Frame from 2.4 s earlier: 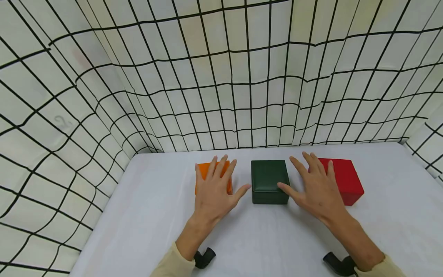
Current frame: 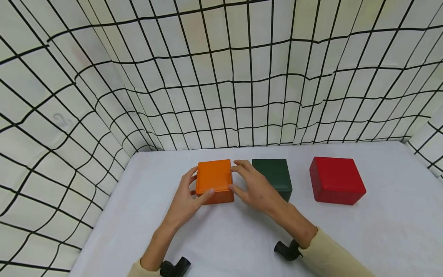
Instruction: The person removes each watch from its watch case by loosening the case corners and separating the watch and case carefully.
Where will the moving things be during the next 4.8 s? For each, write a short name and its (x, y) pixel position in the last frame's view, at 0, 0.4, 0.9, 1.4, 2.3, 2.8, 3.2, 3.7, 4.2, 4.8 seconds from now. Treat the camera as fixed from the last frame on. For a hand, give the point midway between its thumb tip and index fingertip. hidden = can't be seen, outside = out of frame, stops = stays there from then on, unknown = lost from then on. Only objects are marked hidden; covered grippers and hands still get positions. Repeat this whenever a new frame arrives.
right hand: (220, 179) (216, 181) (211, 183) (211, 181) (211, 178) (210, 177) (209, 173) (208, 169) (208, 165) (208, 160)

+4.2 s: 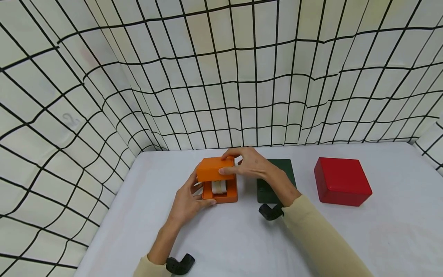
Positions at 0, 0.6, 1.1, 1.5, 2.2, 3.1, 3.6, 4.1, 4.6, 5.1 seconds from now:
right hand: (213, 165) (212, 159) (209, 163) (207, 167) (207, 163) (211, 148) (213, 143) (221, 148) (217, 169) (210, 178)

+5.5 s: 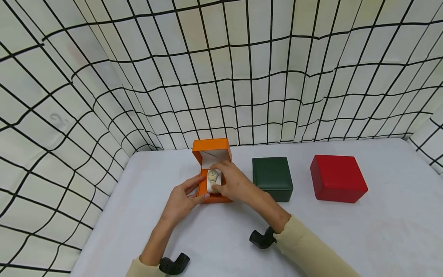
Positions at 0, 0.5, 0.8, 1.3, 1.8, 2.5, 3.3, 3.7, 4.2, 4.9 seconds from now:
left hand: (199, 185) (199, 185) (198, 185) (198, 185) (198, 185) (194, 182) (190, 170) (190, 168) (194, 171) (194, 174)
right hand: (202, 178) (202, 178) (203, 179) (203, 179) (203, 180) (201, 175) (197, 175) (195, 177) (195, 180) (193, 182)

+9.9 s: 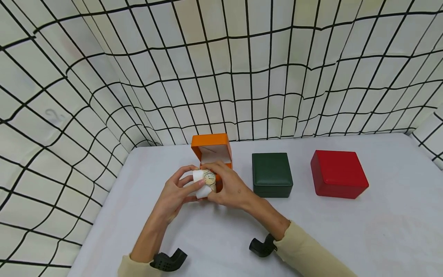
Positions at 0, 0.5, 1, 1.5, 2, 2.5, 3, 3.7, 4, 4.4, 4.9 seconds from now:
cream wristwatch: (210, 181) (210, 180) (211, 179) (214, 179) (215, 177) (214, 177) (216, 179) (210, 193) (210, 198) (209, 204) (208, 210)
white watch cushion: (201, 183) (201, 183) (201, 183) (200, 184) (201, 183) (198, 178) (196, 177) (197, 175) (200, 176) (203, 176) (205, 177)
left hand: (193, 175) (193, 175) (193, 175) (194, 175) (195, 173) (190, 170) (187, 168) (187, 167) (189, 166) (192, 167) (194, 168)
right hand: (197, 180) (197, 179) (197, 178) (199, 173) (202, 169) (204, 168) (207, 170) (203, 184) (202, 188) (201, 193) (200, 197)

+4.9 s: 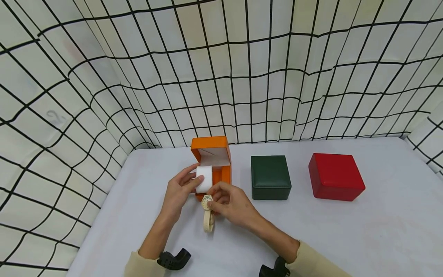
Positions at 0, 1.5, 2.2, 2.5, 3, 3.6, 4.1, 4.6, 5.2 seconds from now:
cream wristwatch: (208, 212) (207, 221) stops
right hand: (199, 199) (198, 209) (199, 213) (200, 213) (201, 210) (207, 191) (204, 186) (205, 185) (207, 185)

